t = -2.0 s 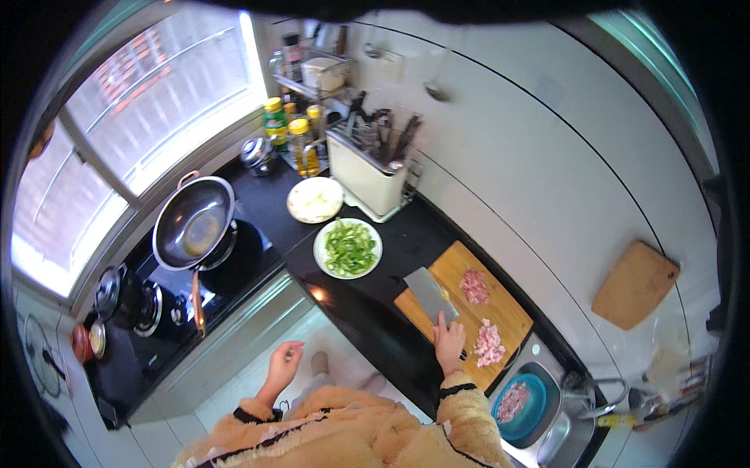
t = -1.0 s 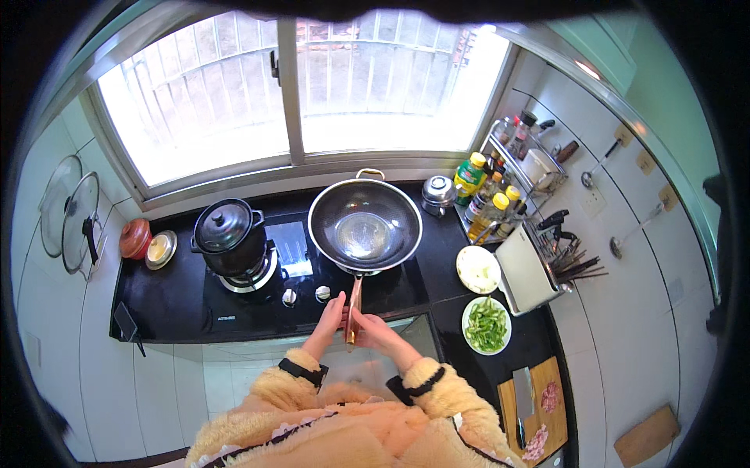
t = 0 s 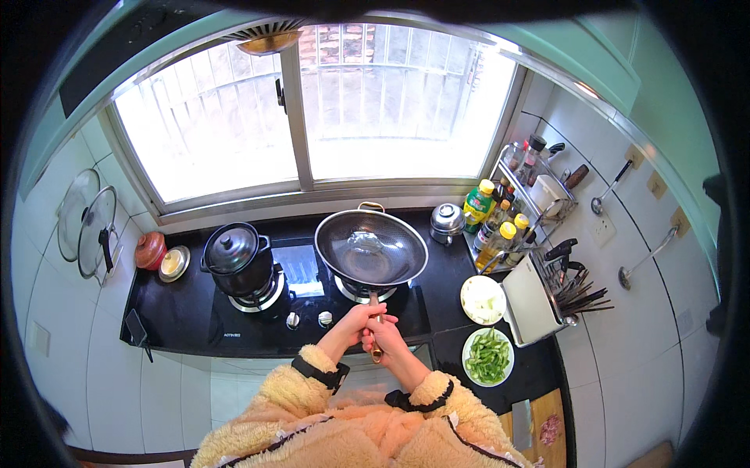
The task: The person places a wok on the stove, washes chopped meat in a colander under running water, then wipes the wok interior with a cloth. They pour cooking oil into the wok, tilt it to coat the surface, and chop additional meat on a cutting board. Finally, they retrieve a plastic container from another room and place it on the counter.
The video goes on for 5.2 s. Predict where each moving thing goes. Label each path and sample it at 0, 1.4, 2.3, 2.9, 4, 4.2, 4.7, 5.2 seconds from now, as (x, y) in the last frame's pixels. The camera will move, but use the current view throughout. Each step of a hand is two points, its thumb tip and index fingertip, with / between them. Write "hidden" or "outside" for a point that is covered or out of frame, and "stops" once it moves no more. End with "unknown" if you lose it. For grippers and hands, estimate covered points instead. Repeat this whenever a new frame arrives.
steel wok with copper-colored handle: (370, 248) (379, 257) (366, 223) (387, 247) (374, 219) (381, 219) (389, 254) (375, 250)
left hand: (383, 305)/(391, 318) (398, 332)/(400, 333) (396, 332)/(393, 326) (412, 327)/(414, 326) (401, 331)/(396, 325) (408, 330)/(406, 322) (412, 328)/(414, 329) (405, 333)/(401, 335)
right hand: (363, 321)/(368, 324) (379, 354)/(382, 341) (374, 357)/(373, 343) (392, 351)/(394, 341) (376, 353)/(376, 344) (385, 352)/(386, 339) (392, 349)/(392, 345) (383, 357)/(385, 348)

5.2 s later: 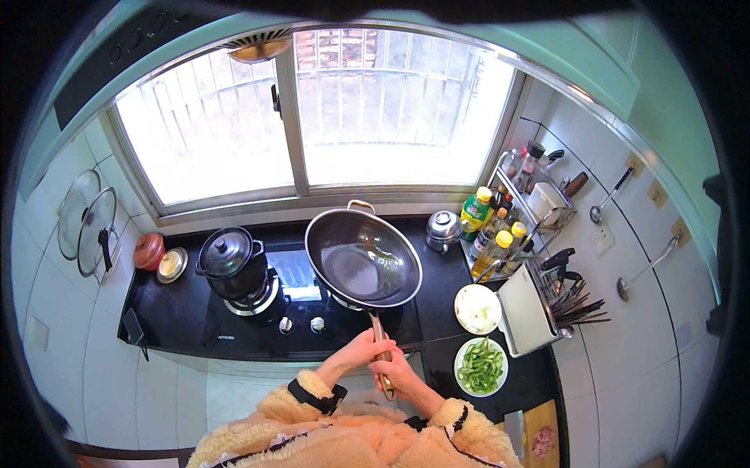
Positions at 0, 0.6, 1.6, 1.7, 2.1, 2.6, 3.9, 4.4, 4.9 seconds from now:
steel wok with copper-colored handle: (363, 259) (360, 228) (382, 244) (381, 251) (370, 280) (355, 268) (376, 243) (367, 267) (365, 264)
left hand: (394, 342)/(390, 344) (394, 340)/(387, 334) (412, 338)/(414, 332) (410, 338)/(413, 335) (404, 338)/(409, 349) (398, 347)/(395, 356) (402, 341)/(402, 334) (393, 347)/(392, 345) (384, 344)/(381, 342)
right hand: (370, 365)/(373, 356) (368, 367)/(371, 358) (395, 368)/(394, 361) (392, 367)/(393, 363) (387, 364)/(391, 364) (378, 372)/(380, 363) (385, 368)/(381, 356) (373, 368)/(375, 365) (363, 362)/(365, 353)

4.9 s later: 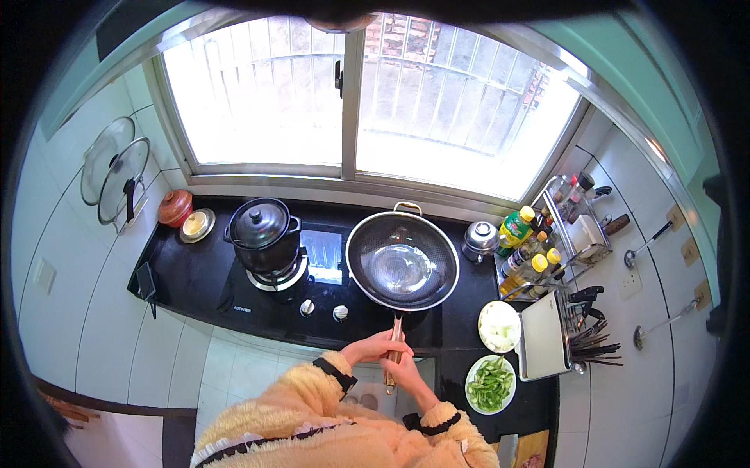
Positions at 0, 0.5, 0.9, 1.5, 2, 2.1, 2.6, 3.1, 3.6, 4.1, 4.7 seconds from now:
left hand: (407, 346)/(404, 343) (395, 345)/(395, 340) (345, 343)/(353, 357) (315, 434)/(314, 426) outside outside outside outside (61, 414)/(62, 413) (48, 345)/(49, 342) (53, 300)/(55, 299)
right hand: (382, 360)/(385, 352) (373, 355)/(373, 351) (472, 396)/(435, 381) (432, 448)/(433, 449) (267, 458)/(269, 444) (222, 457)/(221, 444) outside/(106, 462) (67, 415)/(66, 408) (49, 346)/(51, 340) (72, 306)/(75, 303) (80, 264)/(84, 261)

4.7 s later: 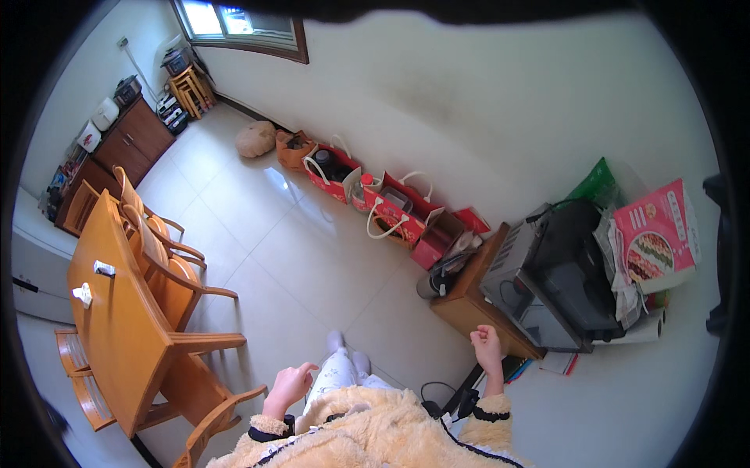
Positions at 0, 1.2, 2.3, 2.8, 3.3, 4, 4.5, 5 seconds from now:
red gift bag with white handles: (397, 213) (393, 192) (333, 217) (339, 215) stops
clear plastic container with blue-rimmed lid: hidden hidden (389, 214) (390, 218) (389, 218) (391, 201) (403, 138) (492, 401)
left hand: (309, 374)/(314, 369) (395, 176)/(410, 182) (319, 201)/(324, 205) (363, 209)/(350, 205) (384, 224)/(382, 224) (383, 204)/(375, 206) (378, 134)/(371, 126) (513, 320)/(514, 324)
right hand: (472, 334)/(478, 327) (399, 182)/(402, 184) (391, 219)/(405, 211) (392, 216)/(404, 211) (395, 217)/(404, 212) (403, 203)/(409, 199) (411, 174)/(447, 148) (425, 398)/(487, 425)

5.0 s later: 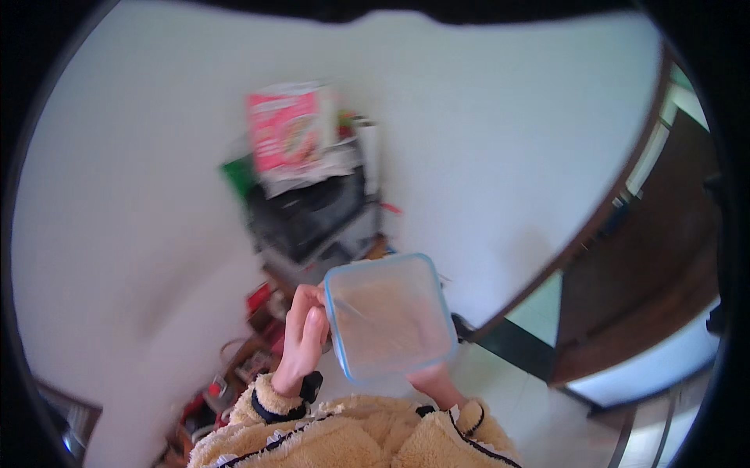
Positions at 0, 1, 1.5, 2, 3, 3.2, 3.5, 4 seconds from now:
clear plastic container with blue-rimmed lid: (389, 319) (624, 286) (609, 230) (551, 200) (544, 207) (551, 205) (556, 202) (555, 191)
left hand: (321, 312)/(328, 305) (605, 273)/(602, 279) (599, 238)/(599, 244) (565, 223)/(558, 220) (556, 226)/(551, 223) (560, 221)/(555, 218) (563, 215)/(557, 213) (565, 204)/(558, 202)
right hand: (388, 368)/(415, 315) (623, 295)/(637, 289) (621, 243)/(628, 226) (593, 273)/(592, 277) (580, 287)/(581, 289) (580, 277)/(580, 279) (574, 266)/(572, 267) (570, 237)/(570, 240)

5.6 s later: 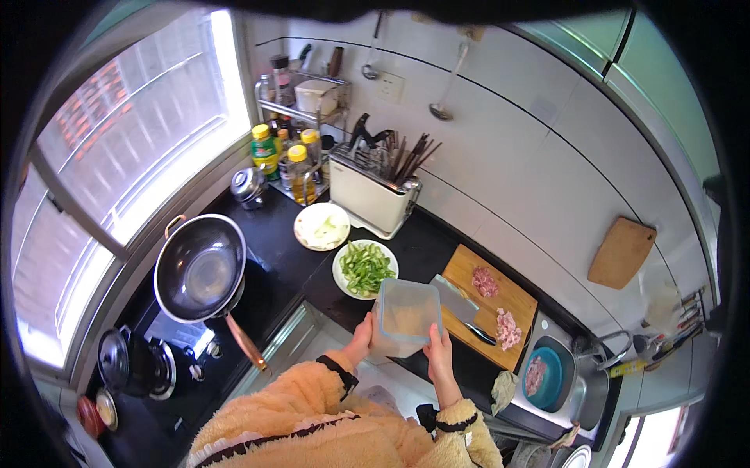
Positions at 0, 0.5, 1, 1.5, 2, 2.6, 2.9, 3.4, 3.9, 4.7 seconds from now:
clear plastic container with blue-rimmed lid: (407, 316) (410, 305) (406, 303) (409, 274) (415, 244) stops
white plate of sliced green peppers: (364, 269) (364, 268) (356, 268) (347, 264) stops
left hand: (369, 312)/(380, 320) (367, 304)/(376, 303) (343, 297)/(350, 298) (339, 293)/(344, 292) (348, 297)/(354, 299) (310, 371)/(314, 369) (327, 383)/(329, 384) (353, 400)/(354, 402) (353, 404)/(350, 406) (351, 419)/(352, 423)
right hand: (435, 325)/(430, 320) (435, 314)/(434, 309) (432, 314)/(428, 310) (436, 281)/(431, 279) (444, 257)/(446, 258) (444, 400)/(443, 396) (432, 429)/(431, 428) (383, 411)/(384, 410) (370, 418)/(369, 415) (374, 423)/(372, 421)

